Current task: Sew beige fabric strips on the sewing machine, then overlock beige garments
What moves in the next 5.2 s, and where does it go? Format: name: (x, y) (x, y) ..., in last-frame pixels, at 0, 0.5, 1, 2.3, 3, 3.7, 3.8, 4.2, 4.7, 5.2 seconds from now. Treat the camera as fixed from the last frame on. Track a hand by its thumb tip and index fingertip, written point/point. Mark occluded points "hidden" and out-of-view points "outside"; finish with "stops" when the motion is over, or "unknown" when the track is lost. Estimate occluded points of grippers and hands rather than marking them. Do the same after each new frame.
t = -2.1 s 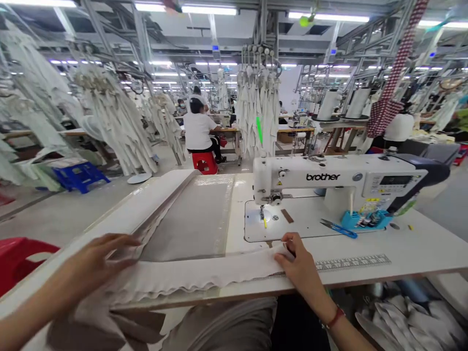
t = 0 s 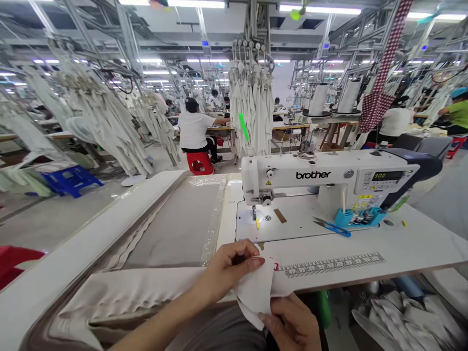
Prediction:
beige fabric strip: (172, 292) (171, 287) (179, 272) (214, 245) (204, 249) (201, 243) (203, 244) (194, 256) (205, 250) (210, 244)
left hand: (264, 263)/(254, 272) (264, 275)/(258, 272) (242, 230)/(246, 225) unknown
right hand: (267, 307)/(265, 321) (266, 310)/(264, 318) (249, 260)/(248, 278) (254, 233)/(249, 227) (256, 233)/(249, 226) (262, 220)/(253, 223) (258, 225)/(249, 223) (249, 230)/(249, 226) (263, 248)/(249, 237) (262, 243)/(253, 235)

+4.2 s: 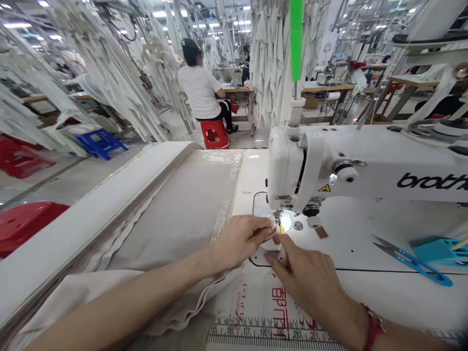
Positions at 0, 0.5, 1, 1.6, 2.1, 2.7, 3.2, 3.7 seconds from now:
beige fabric strip: (183, 300) (199, 297) (208, 292) (204, 294) (198, 285) (202, 277) (170, 283) (87, 347)
left hand: (271, 226)/(262, 242) (267, 252)/(274, 259) (272, 258)/(281, 263) (274, 261)/(286, 262) (266, 245)/(281, 250) (266, 232)/(280, 235) (253, 226)/(248, 199) (129, 254)/(130, 263)
right hand: (273, 253)/(273, 245) (297, 298)/(274, 271) (297, 295)/(280, 269) (300, 267)/(281, 250) (297, 255)/(281, 253) (300, 247)/(281, 238) (293, 239)/(278, 235) (270, 249)/(256, 232)

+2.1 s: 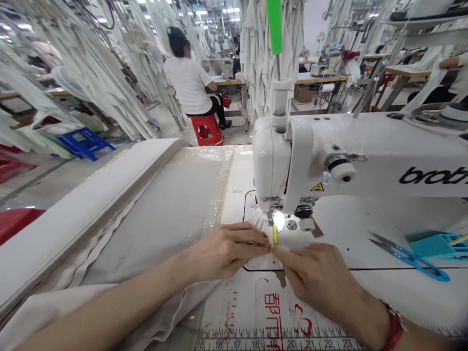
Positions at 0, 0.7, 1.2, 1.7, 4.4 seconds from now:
beige fabric strip: (179, 300) (184, 289) (148, 299) outside (233, 286)
left hand: (256, 249)/(273, 254) (257, 235)/(272, 237) (243, 228)/(237, 199) (51, 291)/(68, 295) outside
right hand: (291, 258)/(275, 255) (294, 248)/(274, 239) (286, 242)/(271, 237) (259, 255)/(245, 236) unknown

